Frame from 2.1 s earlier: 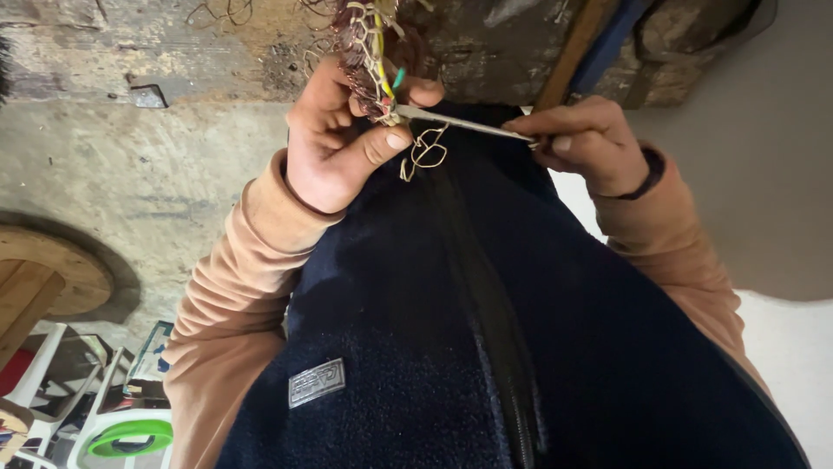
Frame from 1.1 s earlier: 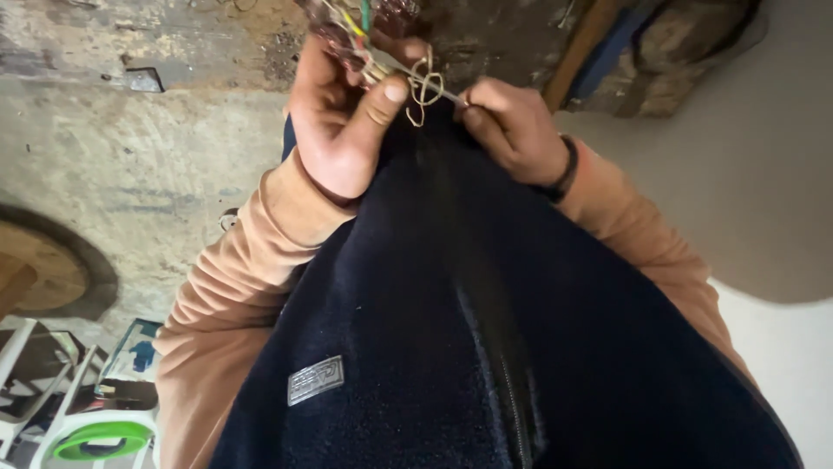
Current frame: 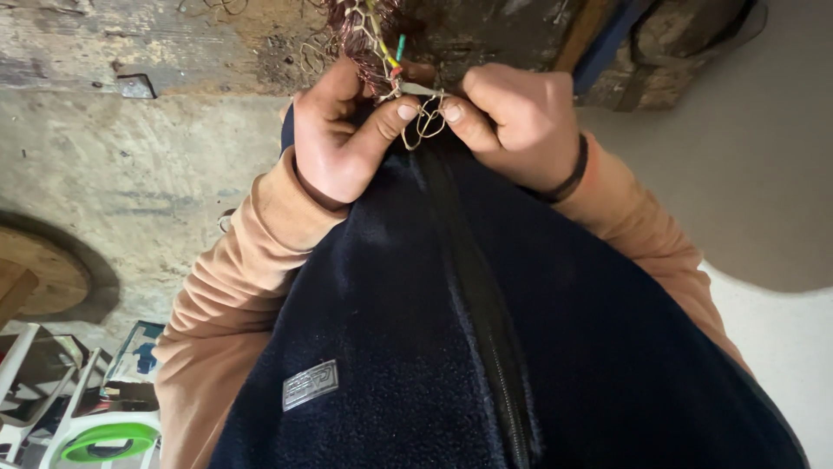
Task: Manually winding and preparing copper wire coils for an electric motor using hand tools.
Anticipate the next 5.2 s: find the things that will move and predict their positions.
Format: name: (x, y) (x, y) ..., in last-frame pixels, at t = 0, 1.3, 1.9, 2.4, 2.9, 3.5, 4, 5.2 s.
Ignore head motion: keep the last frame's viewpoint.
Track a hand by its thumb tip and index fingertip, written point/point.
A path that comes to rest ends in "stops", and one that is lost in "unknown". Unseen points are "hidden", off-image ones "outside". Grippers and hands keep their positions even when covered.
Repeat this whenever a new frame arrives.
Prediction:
copper wire coil with string binding and colored leads: (372, 42) (344, 49) (359, 46) (367, 49) (363, 37) (343, 52) (379, 57) (413, 72)
flat screwdriver with red handle: (436, 94) hidden (423, 92) (427, 97) (421, 78) (438, 72) (455, 65) (441, 119)
left hand: (411, 105)/(413, 67) (387, 82)/(375, 51) (408, 101)/(398, 60) (412, 102)/(401, 63) (411, 89)/(393, 59) (392, 112)/(386, 75) (390, 124)/(407, 97) (420, 149)/(438, 126)
right hand: (442, 105)/(474, 109) (560, 81)/(535, 95) (433, 103)/(466, 109) (436, 106)/(459, 114) (431, 97)/(434, 113) (534, 21)/(513, 51) (494, 56)/(474, 38) (479, 107)/(452, 92)

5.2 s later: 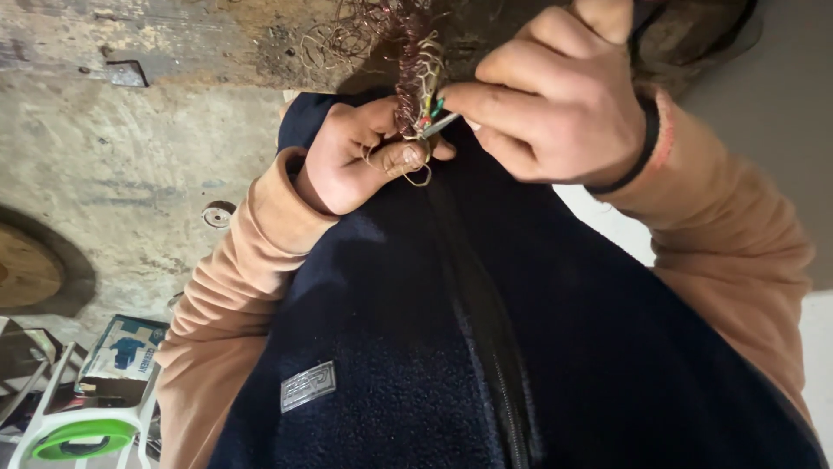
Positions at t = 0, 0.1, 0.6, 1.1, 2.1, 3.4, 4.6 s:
copper wire coil with string binding and colored leads: (416, 76) (426, 81) (436, 90) (452, 89) (420, 57) (418, 33) (409, 27)
flat screwdriver with red handle: (445, 122) (446, 127) (454, 131) (467, 124) outside stops
left hand: (422, 152)/(440, 129) (425, 154)/(440, 134) (424, 157)/(432, 153) (433, 146)/(439, 131) (421, 125)/(407, 107) (411, 90)/(402, 76) (410, 95)/(402, 76)
right hand: (481, 111)/(456, 97) (481, 112)/(461, 102) (446, 160)/(465, 111) (440, 168)/(469, 111) (464, 105)/(484, 71) (447, 105)/(450, 91) (491, 171)/(518, 159)

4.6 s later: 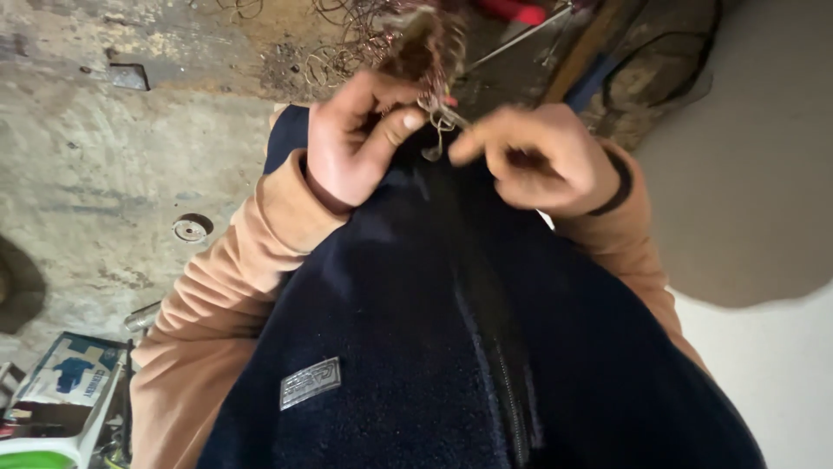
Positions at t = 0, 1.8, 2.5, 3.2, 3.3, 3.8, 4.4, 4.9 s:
copper wire coil with string binding and colored leads: (427, 55) (427, 23) (404, 19) (431, 43) (431, 43) (440, 46) (445, 52) (421, 41)
left hand: (422, 114)/(416, 97) (432, 85)/(411, 53) (406, 82)/(383, 58) (427, 104)/(398, 80) (427, 104)/(397, 74) (428, 117)/(401, 90) (440, 104)/(420, 88) (393, 70)/(383, 45)
right hand: (495, 185)/(516, 179) (777, 179)/(763, 208) (679, 65)/(606, 26) (457, 101)/(452, 90) (456, 101)/(454, 93) (442, 127)/(465, 103) (532, 234)/(541, 215) (600, 112)/(594, 111)

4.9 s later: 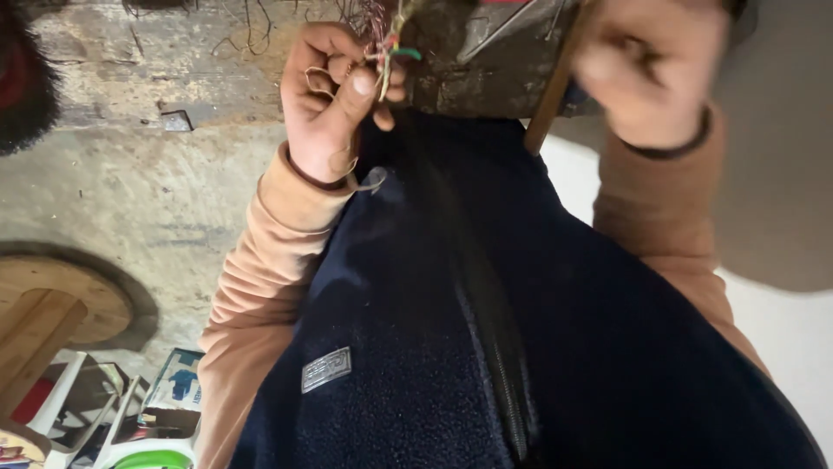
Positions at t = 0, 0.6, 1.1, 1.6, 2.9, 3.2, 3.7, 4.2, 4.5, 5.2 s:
copper wire coil with string binding and colored leads: (388, 39) (449, 66) (467, 33) (461, 25) (454, 134) (489, 176) (469, 252) (472, 284) (471, 284) (466, 232)
left hand: (363, 74)/(354, 52) (365, 82)/(381, 78) (427, 197)/(409, 190) (450, 177)/(445, 155) (377, 180)/(364, 175) (415, 260)/(365, 219) (417, 295)/(369, 266) (383, 292)/(347, 300) (379, 292)/(341, 302) (437, 264)/(403, 240)
right hand: (592, 70)/(592, 70) (466, 70)/(467, 27) (491, 31)/(496, 7) (497, 11)/(487, 27) (499, 138)/(513, 112) (484, 180)/(479, 130) (480, 252)/(490, 229) (511, 287)/(529, 253) (510, 288)/(525, 260) (472, 274)/(486, 228)

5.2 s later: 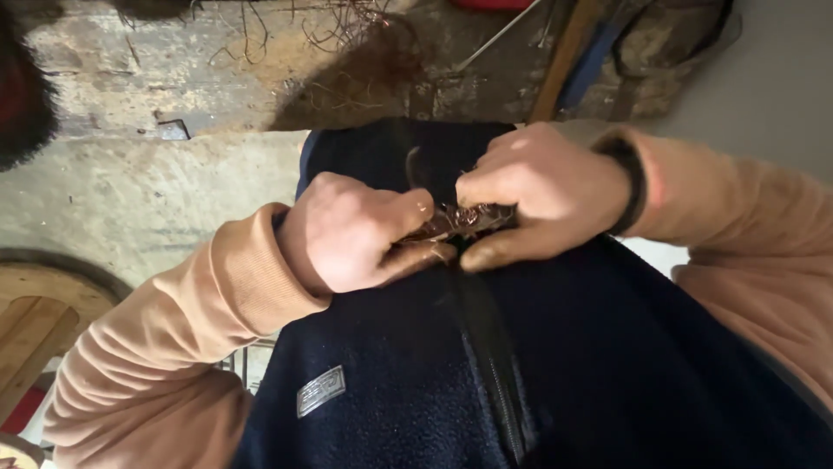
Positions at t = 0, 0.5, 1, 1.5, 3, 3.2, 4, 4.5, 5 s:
copper wire coil with string binding and colored leads: (466, 221) (467, 274) (594, 220) (611, 97) (463, 132) (462, 130) (454, 132) (440, 126) (426, 134)
loose bunch of copper wire strands: hidden hidden (260, 263) (349, 101) (380, 34) stops
left hand: (438, 253)/(403, 230) (404, 282)/(366, 295) (248, 266)/(202, 274) (350, 118)/(327, 119) (427, 146)/(432, 119) (428, 182)/(427, 162) (332, 300)/(324, 292) (375, 194)/(343, 169) (333, 177)/(310, 152)
right hand: (473, 263)/(485, 217) (480, 295)/(534, 247) (603, 216)/(641, 179) (673, 121)/(639, 98) (493, 126)/(476, 142) (469, 118)/(471, 133) (475, 106)/(471, 140) (456, 129)/(453, 142) (446, 142)/(442, 139)

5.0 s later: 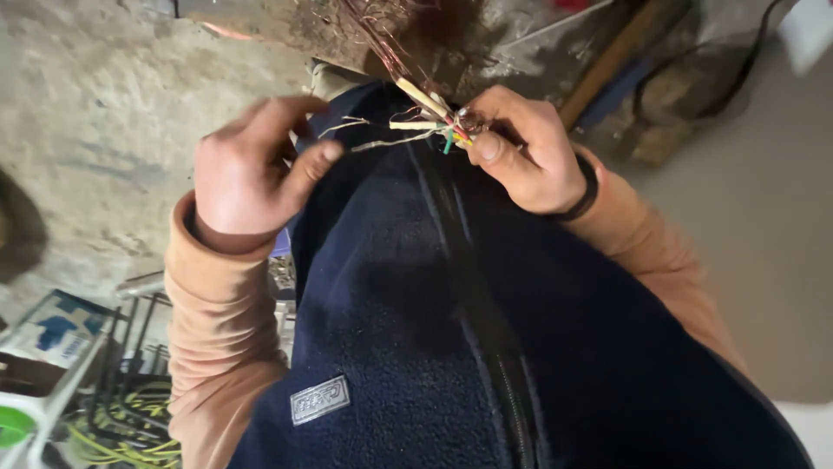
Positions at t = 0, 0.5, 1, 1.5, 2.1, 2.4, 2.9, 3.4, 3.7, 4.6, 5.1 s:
copper wire coil with string binding and colored leads: (456, 128) (432, 127) (441, 131) (405, 159) (418, 169) (425, 166) (434, 154) (404, 119) (434, 89) (463, 156) (457, 149)
left hand: (344, 150)/(323, 115) (280, 149)/(220, 130) (319, 208)/(308, 147) (353, 168)/(321, 141) (357, 170)/(347, 162) (358, 156)/(339, 152) (339, 164)/(309, 147) (397, 158)/(371, 100) (430, 130)/(414, 104) (462, 182)/(450, 149) (462, 183)/(444, 144)
right hand: (478, 143)/(469, 136) (440, 162)/(433, 126) (437, 171)/(438, 135) (424, 197)/(428, 151) (430, 210)/(433, 176) (437, 208)/(443, 177) (434, 204)/(440, 176) (425, 171)/(417, 115) (457, 119)/(472, 86) (469, 166)/(478, 145) (483, 143)/(495, 124)

